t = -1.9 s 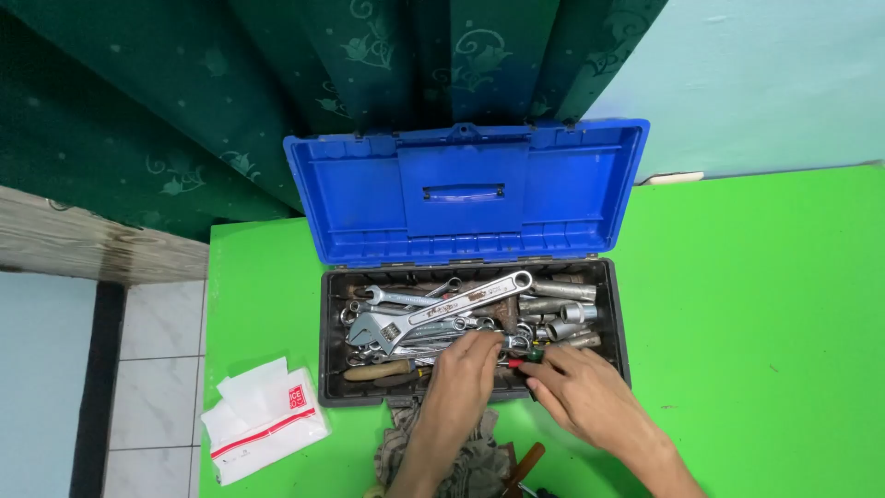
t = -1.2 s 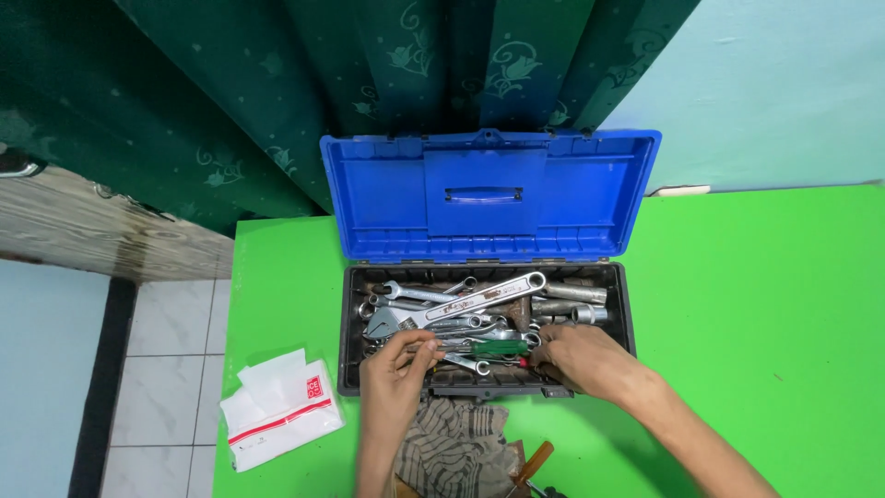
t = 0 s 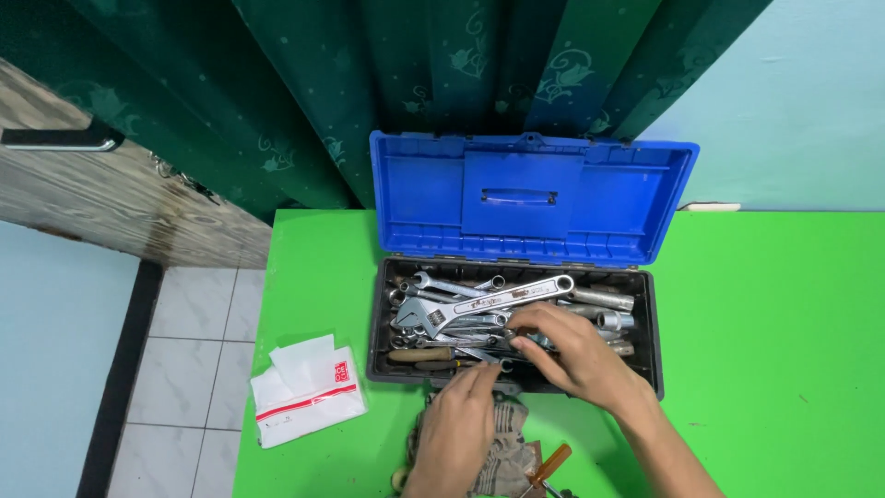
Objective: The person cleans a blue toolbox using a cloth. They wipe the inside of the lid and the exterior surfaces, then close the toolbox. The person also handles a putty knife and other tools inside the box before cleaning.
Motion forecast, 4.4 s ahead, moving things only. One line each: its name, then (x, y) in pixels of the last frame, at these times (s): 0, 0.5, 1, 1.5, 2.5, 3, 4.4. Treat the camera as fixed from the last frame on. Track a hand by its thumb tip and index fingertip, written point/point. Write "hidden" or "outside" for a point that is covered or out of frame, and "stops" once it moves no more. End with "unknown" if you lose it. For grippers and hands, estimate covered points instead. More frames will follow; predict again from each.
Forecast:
yellow and black screwdriver: (564, 494) (564, 494) (564, 494) (570, 492) (601, 363) stops
orange-handled screwdriver: (550, 465) (550, 465) (550, 465) (550, 465) (554, 448) (585, 436) (589, 372)
stubby black screwdriver: hidden hidden outside outside outside outside (571, 474)
left hand: (487, 394)/(499, 360) (424, 369)/(432, 351) (518, 440)/(530, 428) (532, 489)/(532, 485) (540, 469)/(539, 462) (577, 448)/(566, 426) (559, 475)/(550, 462)
right hand: (514, 344)/(509, 328) (447, 363)/(448, 364) (569, 426)/(572, 429) outside/(563, 479) (581, 440)/(575, 431) (609, 450)/(605, 426) (570, 487)/(568, 469)

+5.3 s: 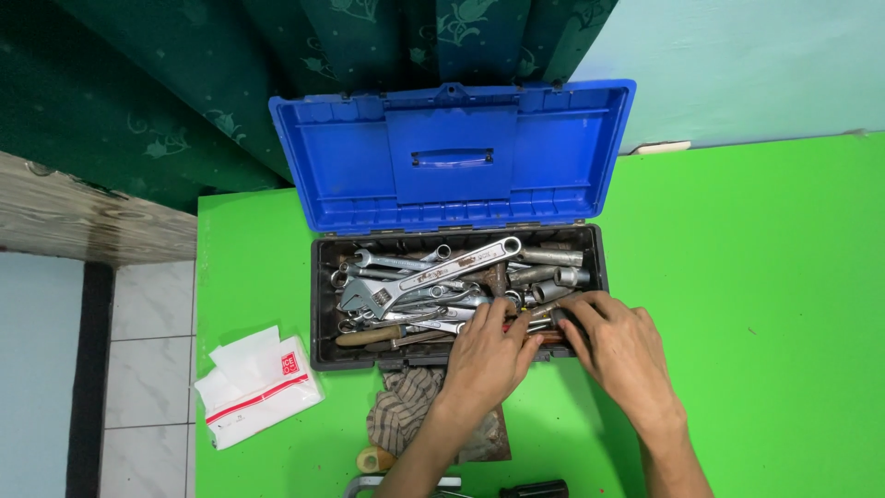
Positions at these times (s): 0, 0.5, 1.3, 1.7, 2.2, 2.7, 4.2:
glossy dark-handled screwdriver: (534, 490) (534, 490) (515, 497) (522, 477) (545, 330) (539, 319) (552, 323)
slim gray-handled screwdriver: outside outside outside outside outside outside (543, 368)
left hand: (539, 339)/(526, 313) (511, 377)/(521, 371) (496, 475)/(500, 470) outside/(508, 470) (518, 340)/(520, 333) (505, 341)/(512, 326) (523, 352)/(528, 347)
right hand: (563, 323)/(564, 307) (552, 388)/(559, 382) outside/(521, 491) (533, 491)/(526, 476) (566, 343)/(557, 327) (557, 350)/(553, 324) (564, 352)/(563, 348)

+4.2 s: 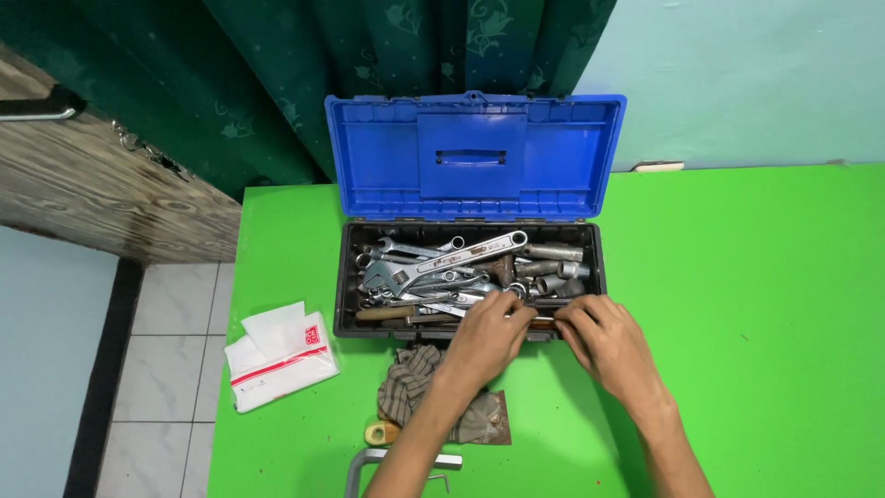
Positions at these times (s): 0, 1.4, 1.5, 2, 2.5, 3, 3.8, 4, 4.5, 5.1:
slim gray-handled screwdriver: (542, 333) (573, 319) stops
large silver hex key: (378, 455) (382, 450) (385, 452) (431, 353) (424, 284) (412, 302) (415, 305) (420, 302) (408, 305) (408, 305)
small hex key: (437, 479) (437, 479) (437, 479) (437, 479) (437, 479) (437, 479) (437, 479) (437, 479) (455, 452) (478, 415)
left hand: (525, 325)/(529, 321) (366, 463)/(355, 436) (365, 463)/(360, 441) (405, 368)/(401, 343) (396, 289)/(399, 276) (376, 307)/(389, 295) (388, 310)/(393, 306) (401, 314)/(406, 303) (412, 441)/(419, 432) (457, 454)/(454, 444)
right hand: (562, 324)/(561, 319) (434, 458)/(429, 442) (434, 460)/(430, 447) (481, 372)/(487, 352) (468, 303)/(467, 291) (447, 310)/(442, 295) (440, 312)/(435, 305) (445, 308)/(441, 301) (439, 473)/(433, 457) (472, 420)/(461, 417)

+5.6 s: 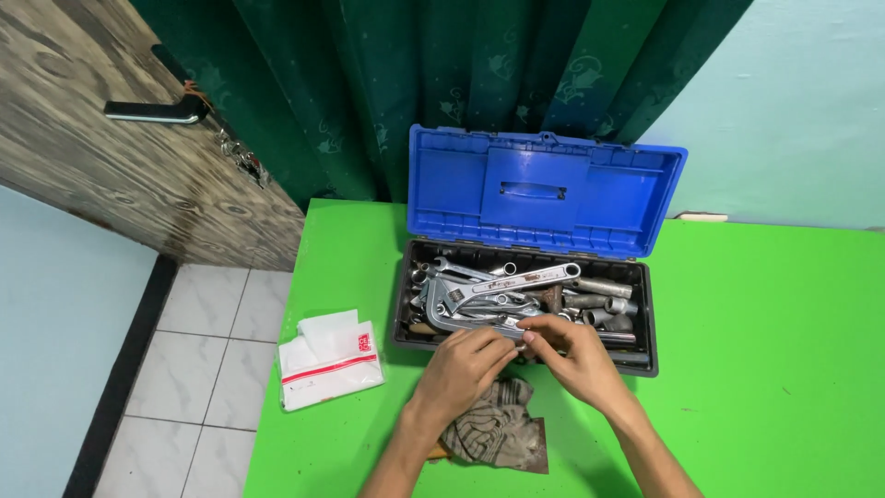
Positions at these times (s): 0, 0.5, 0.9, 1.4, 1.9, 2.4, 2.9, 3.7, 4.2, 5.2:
striped gray cloth: (494, 426) (494, 426) (494, 426) (533, 422) (604, 439) (583, 415) (583, 415) (583, 415) (587, 419) (606, 412)
medium dark hex key: hidden hidden hidden hidden (498, 433) (511, 421) (521, 381) (491, 336) hidden hidden
narrow rusty putty knife: hidden hidden hidden (493, 448) (493, 448) (493, 448) (493, 448) (493, 448) (487, 427) (521, 457)
left hand: (514, 356)/(513, 349) (464, 311)/(471, 317) (459, 395)/(468, 383) (445, 457)/(452, 421) (458, 457)/(466, 411) (484, 440)/(488, 429) (517, 403)/(511, 398) (471, 349)/(482, 334) (463, 442)/(460, 409) (495, 485)/(491, 467)
right hand: (523, 338)/(514, 330) (497, 336)/(497, 335) (505, 406)/(510, 405) (574, 434)/(564, 419) (635, 447)/(639, 425) (542, 437)/(542, 409) (518, 396)/(510, 389) (497, 341)/(496, 335) (572, 452)/(605, 406) (623, 416)/(624, 392)

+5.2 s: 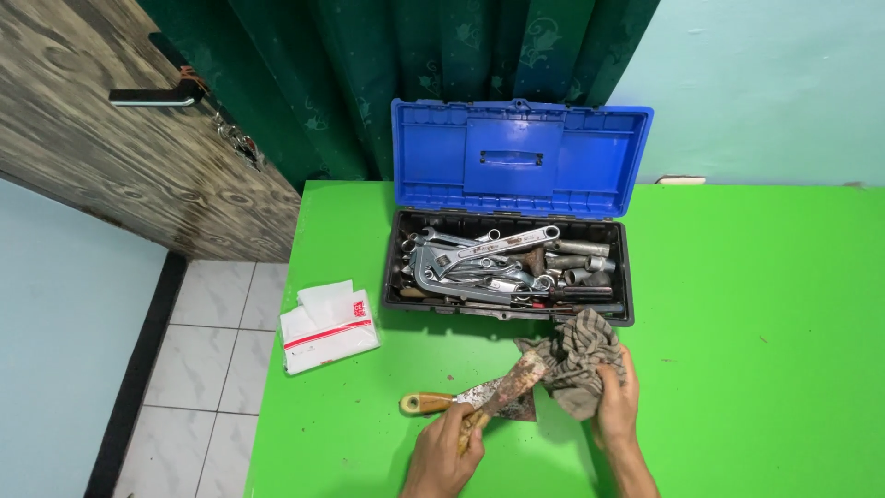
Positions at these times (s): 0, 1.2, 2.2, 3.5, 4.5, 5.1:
striped gray cloth: (581, 360) (560, 391) stops
narrow rusty putty knife: (498, 397) (496, 345) (460, 258) stops
wide putty knife with orange-yellow handle: (467, 401) (467, 401) (467, 401) (473, 274) (474, 271) (479, 276)
left hand: (478, 430)/(475, 417) (483, 368)/(475, 348) (467, 319)/(465, 304) (444, 287)/(449, 274) (454, 277)/(460, 264) (451, 279)/(448, 265)
right hand: (597, 363)/(599, 343) (540, 328)/(537, 314) (512, 299)/(513, 294) (522, 286)/(524, 257) (527, 278)/(527, 258) (532, 283)/(524, 270)

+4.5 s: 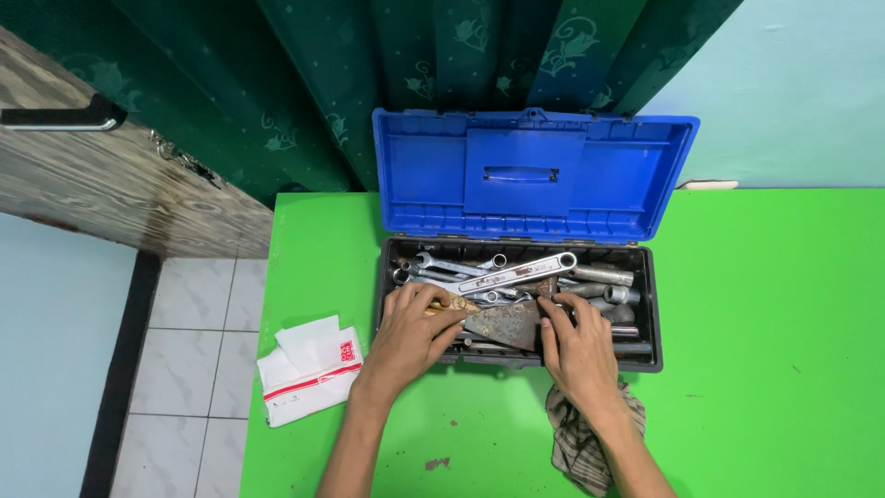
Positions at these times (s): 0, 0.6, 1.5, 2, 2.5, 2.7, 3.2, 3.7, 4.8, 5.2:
toolbox with blue lid: (517, 245) (517, 245) (517, 245) (517, 245) (517, 245) (517, 245) (517, 245) (515, 250) (539, 327) (540, 329)
striped gray cloth: (586, 440) (586, 440) (586, 440) (592, 419) (469, 383) (451, 366) (564, 375) (645, 387) (690, 461) (480, 459)
left hand: (461, 329)/(467, 312) (457, 330)/(452, 312) (459, 326)/(454, 310) (403, 359)/(358, 343) (470, 397)/(465, 366) (396, 381)/(401, 364) (383, 361)/(350, 342) (389, 353)/(377, 315) (414, 440)/(399, 397) (392, 454)/(382, 411)
right hand: (545, 324)/(545, 298) (550, 328)/(541, 312) (544, 328)/(539, 314) (557, 451)/(589, 402) (487, 412)/(477, 374) (457, 385)/(454, 356) (555, 397)/(565, 371) (652, 345)/(650, 345) (699, 418)/(698, 414) (484, 462)/(492, 431)

